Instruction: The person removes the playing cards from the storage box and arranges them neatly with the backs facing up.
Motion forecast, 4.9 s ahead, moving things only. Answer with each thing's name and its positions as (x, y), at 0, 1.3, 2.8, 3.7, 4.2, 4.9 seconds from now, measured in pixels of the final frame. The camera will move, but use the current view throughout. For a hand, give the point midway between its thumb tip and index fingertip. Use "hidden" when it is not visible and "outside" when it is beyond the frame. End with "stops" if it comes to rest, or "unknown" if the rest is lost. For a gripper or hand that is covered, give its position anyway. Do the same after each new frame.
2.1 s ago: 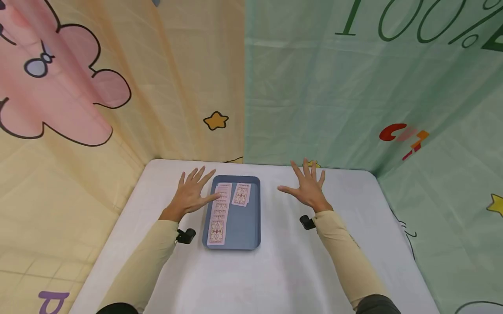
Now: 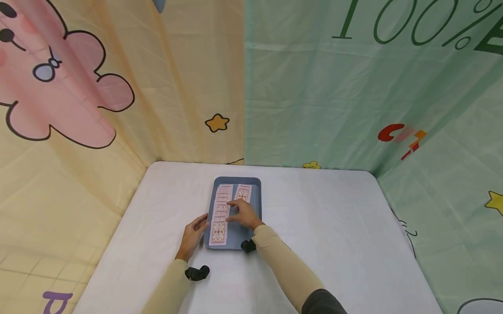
pink-backed playing card: (219, 233) (218, 233) (222, 228) (235, 217) (252, 200) (271, 186)
right hand: (224, 213) (217, 228) (224, 220) (238, 208) (255, 192) (275, 178)

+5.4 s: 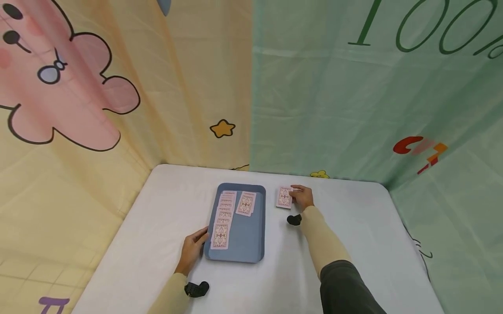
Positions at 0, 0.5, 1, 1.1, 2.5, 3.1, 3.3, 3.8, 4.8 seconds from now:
right hand: (289, 190) (291, 191) (288, 195) (282, 198) (234, 217) (222, 226) (220, 229) stops

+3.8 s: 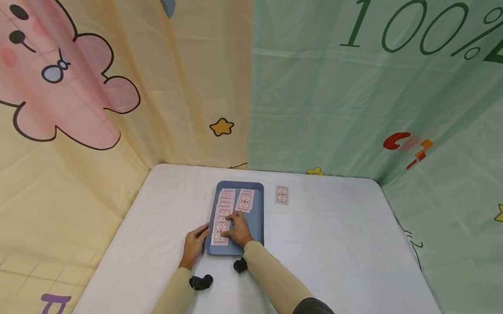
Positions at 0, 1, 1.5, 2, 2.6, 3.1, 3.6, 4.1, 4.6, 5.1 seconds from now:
pink-backed playing card: (220, 233) (222, 235) (227, 231) (247, 215) (270, 207) (279, 214) stops
right hand: (220, 228) (223, 227) (230, 222) (250, 205) (275, 198) (283, 205) (283, 209) (284, 209) (274, 208) (253, 209)

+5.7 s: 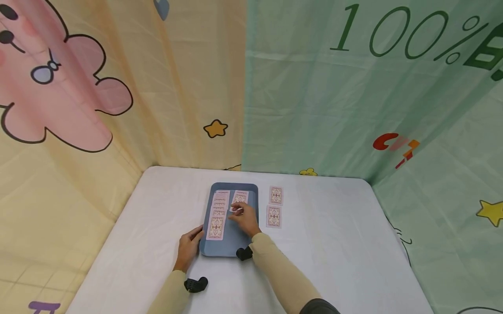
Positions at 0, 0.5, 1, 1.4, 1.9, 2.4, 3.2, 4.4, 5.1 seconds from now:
pink-backed playing card: (215, 228) (215, 228) (215, 228) (215, 228) (215, 229) (215, 231) (216, 231) (254, 224) (274, 233)
right hand: (227, 213) (220, 214) (218, 219) (217, 222) (216, 225) (216, 225) (216, 223) (256, 215) (275, 223)

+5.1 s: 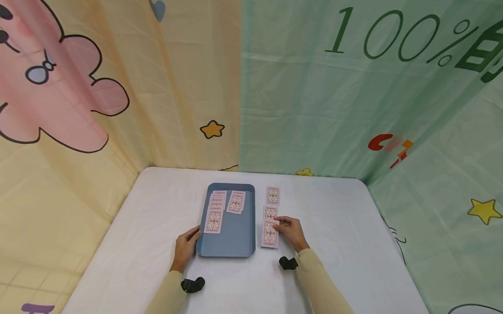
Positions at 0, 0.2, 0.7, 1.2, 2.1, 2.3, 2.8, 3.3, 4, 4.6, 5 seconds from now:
right hand: (271, 224) (274, 229) (272, 234) (273, 233) (250, 216) (240, 212) (224, 211) (215, 215) (214, 218) (214, 219) (217, 215)

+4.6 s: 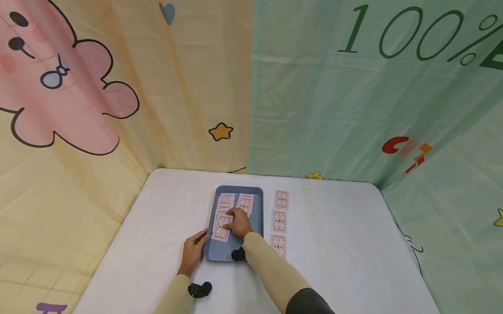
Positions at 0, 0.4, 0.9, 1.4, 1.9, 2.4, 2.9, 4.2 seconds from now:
pink-backed playing card: (222, 228) (224, 226) (235, 221) (249, 212) (268, 205) (290, 200) (299, 201) hidden
right hand: (222, 222) (225, 218) (234, 210) (248, 202) (269, 195) (292, 190) (303, 194) (289, 194)

